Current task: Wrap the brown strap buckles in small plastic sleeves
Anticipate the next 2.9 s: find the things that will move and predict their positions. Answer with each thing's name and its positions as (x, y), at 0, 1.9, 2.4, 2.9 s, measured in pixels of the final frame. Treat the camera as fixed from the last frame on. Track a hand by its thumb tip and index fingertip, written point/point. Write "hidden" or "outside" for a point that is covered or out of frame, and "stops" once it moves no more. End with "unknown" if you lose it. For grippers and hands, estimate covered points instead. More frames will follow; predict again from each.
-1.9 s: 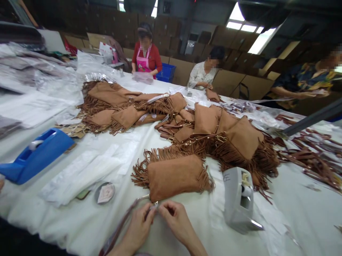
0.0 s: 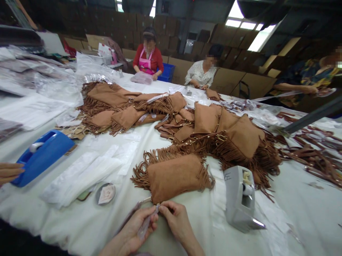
brown fringed pouch: (176, 176) hidden (103, 94) (103, 94)
brown fringed pouch: (245, 137) (245, 137) (250, 137) (243, 152)

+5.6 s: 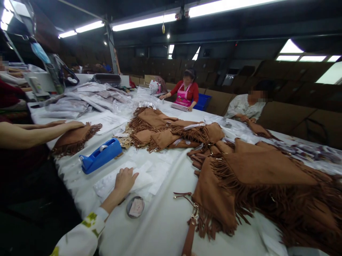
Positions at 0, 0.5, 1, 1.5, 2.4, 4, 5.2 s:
brown fringed pouch: hidden hidden hidden (217, 196) (218, 197) (215, 196) (210, 201)
long clear plastic sleeve: hidden (138, 179) (168, 229) (180, 250) outside (170, 255) (166, 246)
left hand: (136, 173)/(133, 171) (135, 173)/(133, 175) (173, 228)/(167, 227) (190, 241)/outside outside (184, 245)/(178, 254) (194, 234)/(187, 238)

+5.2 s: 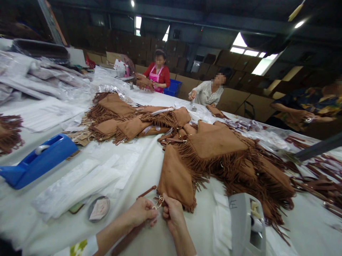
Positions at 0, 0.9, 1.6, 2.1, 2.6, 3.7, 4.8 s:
long clear plastic sleeve: (134, 233) (131, 234) (133, 237) (134, 233) (137, 231) (138, 241) (154, 220)
left hand: (161, 212)/(155, 218) (156, 210)/(153, 215) (159, 206)/(154, 215) (165, 197)/(158, 202) (164, 195)/(161, 200) (158, 202)/(155, 212) (154, 213)/(159, 216)

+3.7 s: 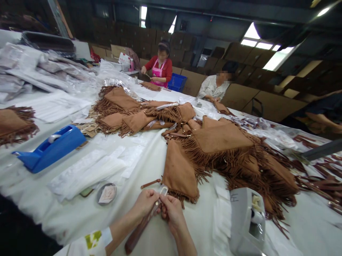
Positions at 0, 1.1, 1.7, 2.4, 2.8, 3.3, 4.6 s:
long clear plastic sleeve: (143, 224) (158, 207) (144, 229) (157, 207) (156, 208) (156, 206) (158, 211)
left hand: (162, 191)/(159, 200) (158, 201)/(162, 204) (163, 198)/(160, 208) (161, 206)/(154, 216) (160, 209)/(153, 219) (161, 208)/(154, 217) (158, 213)/(159, 219)
right hand: (161, 192)/(161, 203) (162, 191)/(161, 203) (162, 189)/(164, 204) outside outside outside (159, 207)/(161, 217)

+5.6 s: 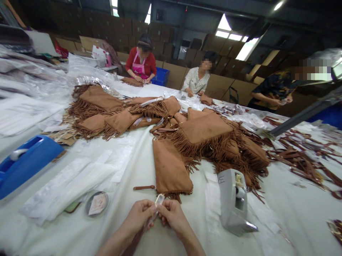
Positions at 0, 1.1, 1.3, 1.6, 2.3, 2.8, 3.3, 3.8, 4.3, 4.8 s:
long clear plastic sleeve: (147, 225) (152, 222) (152, 225) (161, 224) (167, 193) (167, 195) (168, 196) (178, 230) (168, 199) (167, 200)
small clear plastic sleeve: hidden hidden hidden hidden hidden hidden (116, 182) (143, 212) (153, 199) (148, 210)
left hand: (159, 204)/(156, 211) (158, 199)/(152, 199) (159, 197)/(155, 199) (156, 187)/(155, 179) (156, 203)/(160, 208) (112, 186)/(114, 183) (118, 174)/(118, 181) (141, 206)/(143, 210) (153, 187)/(153, 198) (150, 209)/(145, 211)
right hand: (157, 204)/(160, 214) (158, 195)/(157, 198) (159, 192)/(158, 197) (161, 187)/(162, 192) (154, 194)/(157, 203) (156, 197)/(157, 205) (157, 198)/(158, 206) (162, 201)/(159, 200) (156, 200)/(159, 211) (158, 204)/(156, 207)

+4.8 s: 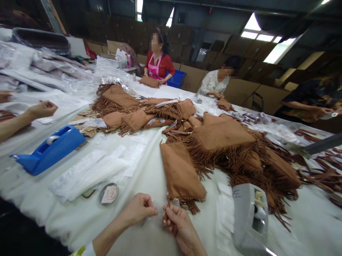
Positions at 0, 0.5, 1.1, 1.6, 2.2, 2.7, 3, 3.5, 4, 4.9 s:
brown fringed pouch: (181, 173) (181, 173) (181, 173) (180, 174) (179, 176) (179, 177) stops
long clear plastic sleeve: (176, 205) hidden hidden hidden (202, 222) stops
small clear plastic sleeve: (155, 211) (152, 222) (151, 221) (151, 226) (152, 225) (160, 213) (161, 212) (162, 210) (158, 206) (163, 210)
left hand: (157, 210)/(152, 211) (157, 220)/(154, 221) (159, 213)/(156, 218) (162, 215)/(154, 224) (165, 206)/(159, 221) (167, 200)/(163, 210) (163, 201)/(160, 211) (164, 200)/(161, 211) (165, 204)/(163, 205) (168, 206)/(163, 214)
right hand: (166, 206)/(163, 210) (165, 199)/(167, 211) (162, 201)/(164, 212) (173, 195)/(170, 201) (167, 199)/(169, 206) (170, 199)/(170, 209) (165, 205)/(166, 216) (165, 203)/(167, 211) (165, 203)/(165, 213) (164, 208)/(164, 211)

